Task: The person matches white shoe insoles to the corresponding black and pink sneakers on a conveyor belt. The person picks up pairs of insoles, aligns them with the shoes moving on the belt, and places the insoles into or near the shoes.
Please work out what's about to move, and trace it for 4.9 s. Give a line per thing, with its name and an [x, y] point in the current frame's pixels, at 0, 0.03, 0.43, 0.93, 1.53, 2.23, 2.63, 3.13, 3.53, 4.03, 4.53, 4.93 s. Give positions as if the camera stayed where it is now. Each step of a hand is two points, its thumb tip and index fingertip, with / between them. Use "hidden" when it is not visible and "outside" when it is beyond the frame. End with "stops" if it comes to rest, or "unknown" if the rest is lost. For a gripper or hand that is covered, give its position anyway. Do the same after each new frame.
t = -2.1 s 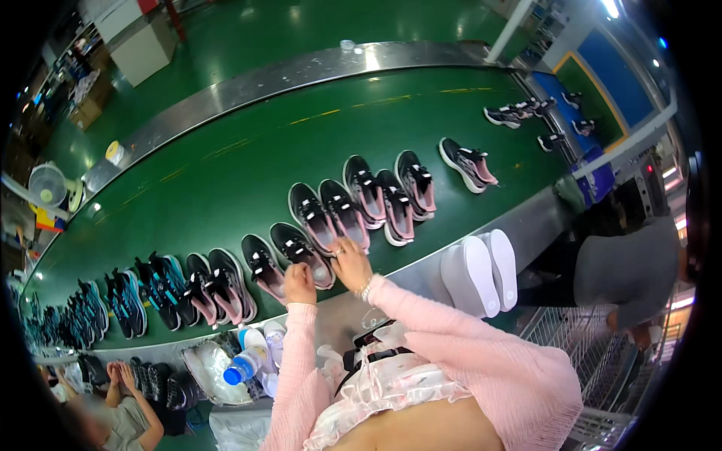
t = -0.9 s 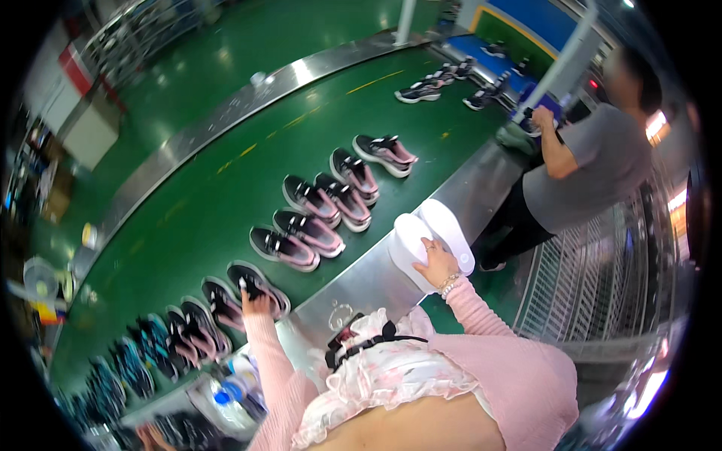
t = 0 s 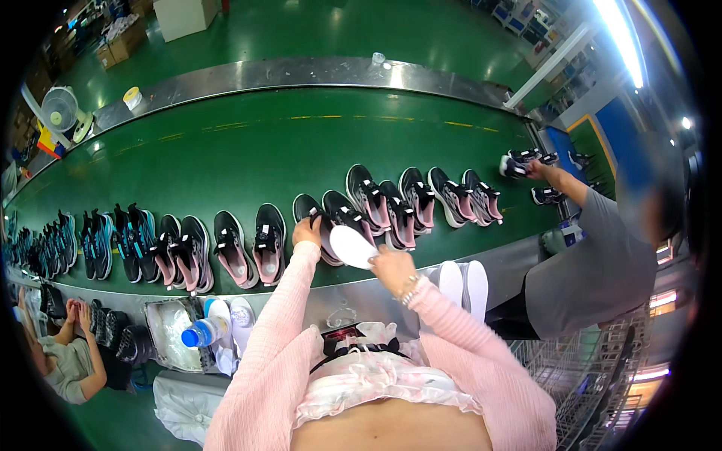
black and pink sneaker: [314, 225] [314, 226] [314, 232] [314, 233] [310, 236] [318, 235] [317, 231] [303, 232] [311, 244] [314, 232] stops
black and pink sneaker: [343, 214] [343, 214] [343, 214] [343, 214] [343, 214] [343, 214] [343, 214] [343, 214] [343, 214] [343, 214] [346, 231] [347, 236]
white insole: [354, 248] [349, 247] [325, 245] hidden hidden hidden hidden hidden hidden hidden hidden hidden
white insole: [477, 289] [477, 289] [477, 289] [477, 289] [477, 289] [477, 289] [477, 289] [477, 289] [499, 279] [501, 279] [508, 276] [392, 263]
left hand: [319, 218]/[312, 220] [319, 219]/[312, 222] [312, 240]/[308, 228] [309, 244]/[306, 225] [306, 251]/[305, 230] [331, 248]/[329, 242] [324, 248]/[322, 236] [317, 245]/[309, 239] [318, 271]/[313, 268] [334, 245]/[326, 236] [346, 221]/[335, 219] [345, 227]/[337, 226]
right hand: [379, 266]/[378, 263] [374, 263]/[373, 261] [329, 256]/[331, 259] [322, 252]/[328, 252] [311, 253]/[314, 250] [377, 324]/[384, 317] [374, 325]/[382, 323] [395, 326]/[396, 324] [473, 307]/[488, 290] [491, 296]/[511, 279] [500, 292]/[519, 275] [385, 261]/[384, 264]

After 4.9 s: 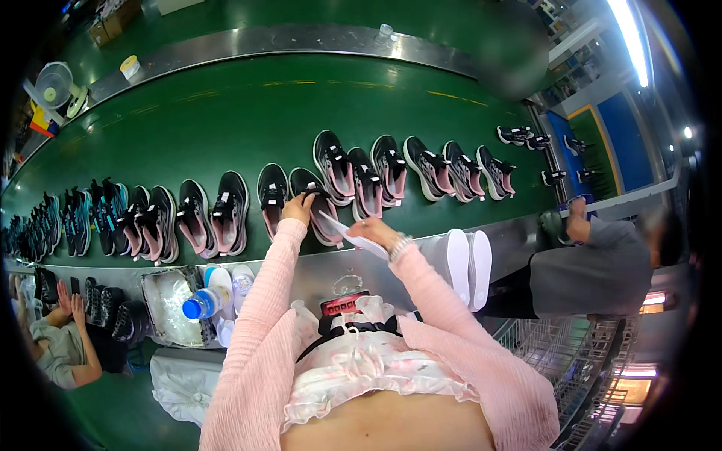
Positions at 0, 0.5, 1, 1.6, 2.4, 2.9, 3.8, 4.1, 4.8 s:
black and pink sneaker: [315, 205] [314, 204] [309, 201] [317, 209] [311, 213] stops
black and pink sneaker: [333, 167] [333, 167] [333, 167] [333, 167] [330, 166] [377, 178] [376, 180] [376, 180] [367, 174]
black and pink sneaker: [364, 185] [364, 185] [364, 185] [364, 185] [359, 173] [402, 186] stops
black and pink sneaker: [389, 170] [389, 170] [389, 170] [389, 170] [389, 170] [420, 173] stops
white insole: [458, 266] [458, 266] [458, 266] [458, 266] [458, 266] [458, 266] [507, 250] [432, 213] hidden
left hand: [313, 195]/[305, 194] [312, 210]/[306, 199] [308, 217]/[307, 198] [301, 220]/[294, 206] [316, 225]/[311, 218] [312, 228]/[307, 223] [296, 219]/[291, 222] [171, 299]/[169, 308] [371, 189]/[359, 172]
right hand: [351, 233]/[351, 237] [319, 222]/[324, 223] [308, 214]/[311, 203] [332, 230]/[337, 212] [335, 210]/[334, 191] [386, 218]/[389, 196] [469, 260]/[475, 247] [417, 220]/[417, 217] [381, 204]/[383, 206]

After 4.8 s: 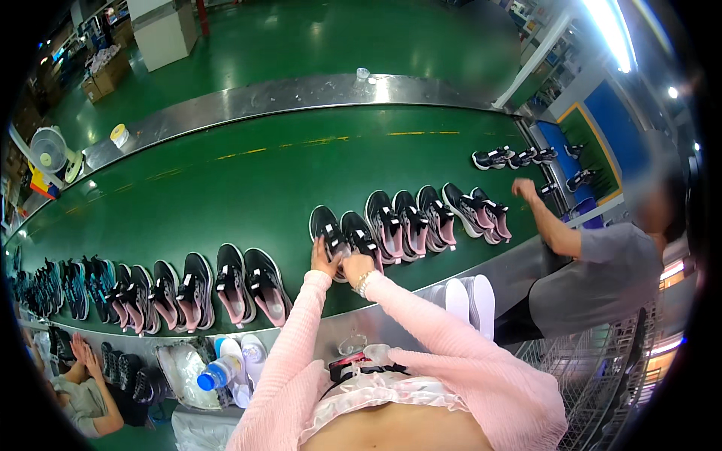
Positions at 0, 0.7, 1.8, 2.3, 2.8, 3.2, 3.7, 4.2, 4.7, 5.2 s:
black and pink sneaker: [328, 239] [327, 262] [327, 267] stops
black and pink sneaker: [361, 239] [361, 239] [361, 239] [361, 239] [361, 239] [361, 239] [361, 239] [361, 239] [359, 249] [362, 257]
white insole: [483, 304] [483, 304] [483, 304] [483, 304] [483, 304] [483, 304] [483, 304] [503, 291] [521, 270] [414, 286]
left hand: [337, 253]/[323, 236] [329, 264]/[322, 261] [341, 277]/[334, 272] [340, 283]/[336, 280] [320, 251]/[321, 250] [325, 263]/[326, 268] [298, 299]/[294, 301] [189, 380]/[181, 374] [372, 290]/[366, 273] [364, 265]/[350, 254]
right hand: [348, 267]/[351, 268] [330, 275]/[332, 275] [422, 320]/[416, 317] [392, 322]/[391, 316] [357, 354]/[356, 339] [355, 353]/[359, 337] [399, 337]/[398, 329] [499, 299]/[515, 282] [508, 296]/[521, 280] [410, 282]/[405, 287]

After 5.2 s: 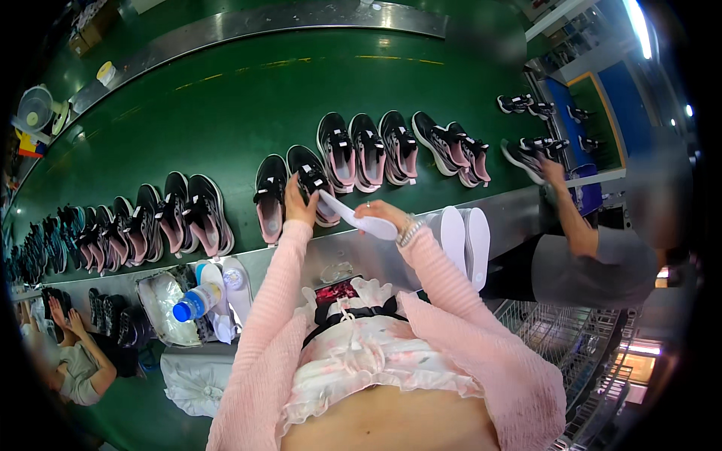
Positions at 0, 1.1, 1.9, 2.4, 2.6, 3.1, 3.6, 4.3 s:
black and pink sneaker: [312, 184] [311, 177] [303, 180] [313, 187] [307, 188] [299, 197] [312, 190] [298, 187]
black and pink sneaker: [336, 151] [336, 151] [336, 151] [336, 151] [326, 152] [352, 170] stops
black and pink sneaker: [367, 152] [367, 152] [367, 152] [367, 152] [362, 154] [393, 167] [401, 169] [401, 169]
black and pink sneaker: [398, 147] [398, 147] [398, 147] [398, 147] [398, 147] [418, 153] [423, 151] [423, 151]
white insole: [452, 240] [452, 240] [452, 240] [452, 240] [452, 240] [452, 240] [499, 241] [490, 232]
left hand: [312, 192]/[297, 179] [308, 185]/[303, 180] [302, 193]/[295, 182] [296, 200]/[290, 188] [315, 207]/[313, 200] [306, 211]/[304, 205] [301, 188]/[298, 187] [298, 196]/[298, 197]
right hand: [358, 213]/[354, 219] [316, 199]/[319, 200] [301, 191]/[303, 186] [327, 201]/[328, 183] [335, 195]/[335, 185] [377, 206]/[381, 197] [462, 256]/[482, 238] [470, 257]/[486, 230]

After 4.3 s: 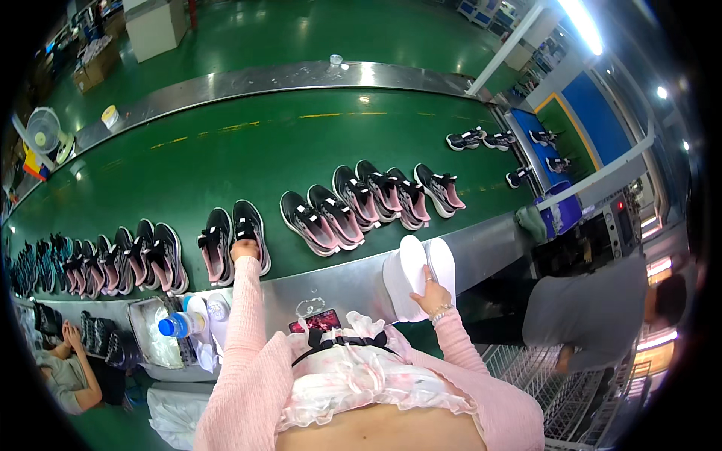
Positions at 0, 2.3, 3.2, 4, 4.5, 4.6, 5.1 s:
black and pink sneaker: [308, 223] [303, 224] [297, 234] [305, 225] stops
white insole: [442, 268] [442, 268] [454, 259] [384, 232] hidden hidden hidden
left hand: [250, 242]/[250, 244] [311, 243]/[308, 234] [291, 234]/[290, 230] [280, 246]/[276, 249] [175, 354]/[165, 353] [170, 329]/[162, 326] [335, 227]/[325, 212]
right hand: [414, 295]/[430, 267] [374, 262]/[367, 256] [451, 286]/[473, 260] [387, 227]/[380, 230] [345, 236]/[347, 235] [337, 232]/[341, 231] [319, 233]/[319, 227]

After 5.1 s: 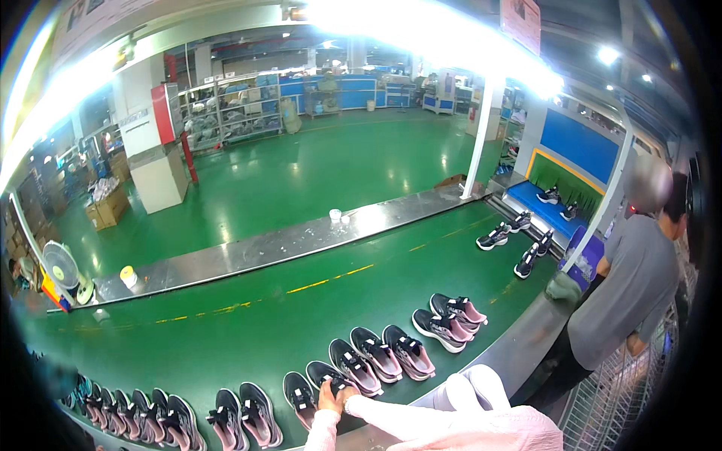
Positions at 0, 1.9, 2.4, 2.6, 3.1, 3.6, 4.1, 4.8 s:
black and pink sneaker: [331, 382] [334, 394] [316, 389] [323, 390] stops
black and pink sneaker: [354, 366] [363, 364] [366, 364] [366, 364] [366, 364] [366, 364] [357, 364] [368, 373]
white insole: [463, 392] [463, 392] [491, 386] [495, 390] [493, 378] [418, 385] [392, 374] [391, 380]
left hand: [341, 393]/[328, 381] [361, 408]/[359, 406] [317, 387]/[315, 387] [312, 386]/[318, 383] [296, 409]/[294, 414] outside [373, 369]/[354, 360] [372, 372]/[363, 374]
right hand: [329, 397]/[329, 391] [384, 389]/[388, 379] [465, 394]/[476, 373] [468, 410]/[480, 387] [482, 397]/[487, 376] [422, 382]/[422, 379] [404, 381]/[406, 380] [398, 396]/[400, 395]

